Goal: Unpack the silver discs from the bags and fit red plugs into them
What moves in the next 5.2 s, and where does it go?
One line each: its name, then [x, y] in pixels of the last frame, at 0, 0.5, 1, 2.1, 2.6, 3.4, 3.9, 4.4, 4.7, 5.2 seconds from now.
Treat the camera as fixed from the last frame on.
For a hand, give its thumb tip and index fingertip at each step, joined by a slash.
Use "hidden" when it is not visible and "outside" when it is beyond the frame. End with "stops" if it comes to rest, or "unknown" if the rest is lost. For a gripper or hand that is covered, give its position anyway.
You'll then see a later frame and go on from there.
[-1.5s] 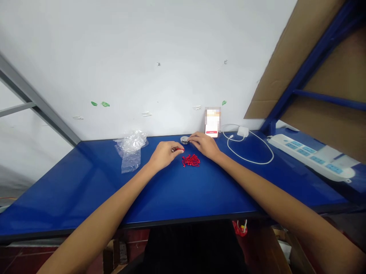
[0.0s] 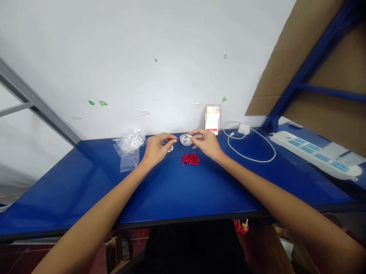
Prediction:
silver disc: [186, 139] [184, 145] [181, 145] [182, 145] [185, 140] [183, 144] [182, 145] [170, 134] [173, 150] [165, 152]
small red plug: [176, 140] [181, 146] [180, 145] [181, 145] [183, 141] [182, 143] [182, 145] hidden hidden hidden
left hand: [176, 140]/[177, 140] [180, 147]/[183, 147] [178, 145]/[180, 146] [179, 146]/[180, 148] [174, 140]/[177, 137] [179, 149]/[177, 153] [179, 149]/[181, 147] [171, 138]/[169, 140] [171, 152]/[170, 154] [163, 147]/[162, 148]
right hand: [188, 138]/[187, 135] [184, 142]/[184, 143] [182, 145]/[183, 143] [179, 148]/[182, 147] [187, 141]/[189, 139] [185, 145]/[186, 141] [184, 146]/[186, 143] [190, 136]/[191, 137] [191, 138]/[191, 139] [192, 145]/[188, 145]

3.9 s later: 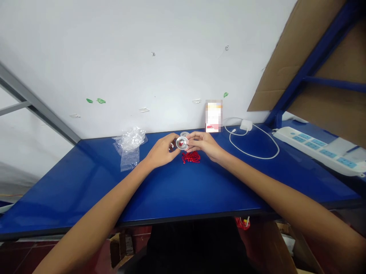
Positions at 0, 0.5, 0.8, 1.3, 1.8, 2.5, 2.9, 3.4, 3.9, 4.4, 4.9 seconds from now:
silver disc: [182, 142] [170, 131] [173, 147] [165, 150] hidden hidden hidden hidden hidden hidden hidden
small red plug: hidden hidden hidden hidden hidden [189, 148] [184, 144] [180, 142] [181, 142] [178, 139] [178, 139]
left hand: [180, 147]/[181, 144] [171, 135]/[169, 137] [171, 150]/[170, 152] [163, 144]/[162, 145] [176, 148]/[178, 149] [177, 147]/[180, 148] [184, 150]/[186, 145] [180, 143]/[181, 142] [181, 144]/[182, 144] [180, 141]/[179, 142] [181, 140]/[178, 141]
right hand: [184, 143]/[186, 140] [191, 133]/[191, 134] [192, 135]/[191, 136] [192, 142]/[188, 142] [191, 152]/[188, 153] [191, 149]/[190, 150] [186, 146]/[185, 145] [188, 138]/[183, 135] [190, 136]/[186, 135] [193, 135]/[187, 136] [190, 141]/[182, 140]

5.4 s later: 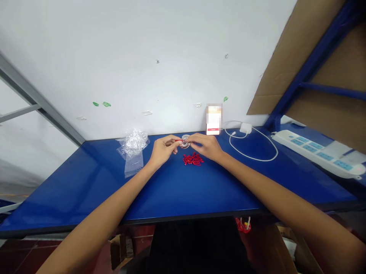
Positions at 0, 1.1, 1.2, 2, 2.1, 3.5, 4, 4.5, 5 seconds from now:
silver disc: [185, 142] [184, 145] [183, 145] [184, 149] [184, 149] [187, 140] [186, 142] [183, 148] [165, 141]
small red plug: [182, 141] [184, 145] [183, 145] [185, 147] [185, 147] [188, 142] [186, 145] [181, 148] hidden
left hand: [184, 142]/[182, 142] [182, 144]/[184, 144] [181, 144]/[184, 144] [183, 148]/[184, 150] [183, 148]/[184, 150] [177, 139]/[181, 137] [187, 150]/[186, 154] [183, 143]/[181, 145] [163, 140]/[166, 141]
right hand: [191, 144]/[183, 143] [189, 145]/[184, 144] [189, 145]/[184, 144] [188, 148]/[184, 148] [189, 148]/[185, 148] [192, 142]/[189, 142] [191, 145]/[190, 146] [189, 148]/[186, 150] [192, 143]/[186, 136]

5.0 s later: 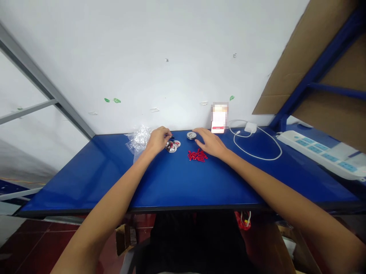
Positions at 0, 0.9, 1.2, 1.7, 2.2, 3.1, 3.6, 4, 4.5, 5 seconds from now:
silver disc: [192, 135] [198, 126] [188, 134] [178, 136] [182, 138] [187, 142] [187, 142] [187, 141] [189, 141] [190, 140]
small red plug: hidden hidden hidden hidden [188, 155] [194, 136] [190, 141] stops
left hand: [169, 136]/[171, 137] [176, 137]/[179, 138] [188, 133]/[188, 140] [180, 136]/[180, 138] [181, 138]/[184, 139] [188, 143]/[190, 142] [191, 143]/[192, 143] [189, 143]/[192, 143] [192, 144]/[197, 142] [190, 145]/[196, 138]
right hand: [196, 140]/[191, 132] [201, 129]/[195, 128] [194, 138]/[189, 137] [189, 154]/[187, 150] [188, 155]/[190, 156] [194, 138]/[195, 137] [191, 140]/[191, 146] [192, 143]/[193, 147] stops

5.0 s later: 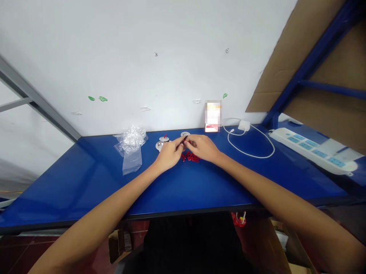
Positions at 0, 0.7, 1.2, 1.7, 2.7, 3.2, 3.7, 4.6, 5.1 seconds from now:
left hand: [184, 146]/[190, 138] [185, 144]/[190, 139] [183, 140]/[187, 138] [183, 139]/[187, 139] [187, 140]/[190, 137] [187, 140]/[191, 137] [185, 138]/[189, 137] [188, 145]/[188, 136] [190, 150]/[188, 142]
right hand: [187, 143]/[187, 147] [187, 141]/[185, 147] [182, 143]/[181, 140] [183, 144]/[181, 142] [187, 140]/[184, 141] [187, 140]/[186, 141] [187, 142]/[181, 140] [187, 138]/[186, 139] [185, 140]/[187, 135]

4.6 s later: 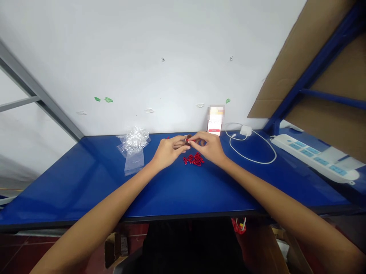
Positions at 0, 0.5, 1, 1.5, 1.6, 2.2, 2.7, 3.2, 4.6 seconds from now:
silver disc: [188, 139] [191, 139] [192, 143] [192, 143] [192, 143] [192, 142] [194, 163] [193, 162] [169, 142]
small red plug: [188, 141] [188, 143] [193, 145] [193, 143] [193, 143] [195, 142] hidden hidden hidden
left hand: [191, 148]/[191, 139] [193, 153]/[191, 145] [193, 150]/[194, 148] [188, 143]/[192, 143] [188, 143]/[192, 143] [187, 143]/[189, 144] [192, 149]/[191, 149] [192, 157]/[194, 159] [171, 134]/[171, 135]
right hand: [190, 141]/[189, 142] [189, 143]/[190, 138] [190, 147]/[188, 141] [186, 154]/[183, 138] [187, 152]/[183, 139] [187, 147]/[184, 142] [190, 141]/[186, 139] [192, 146]/[185, 144] [193, 152]/[191, 153]

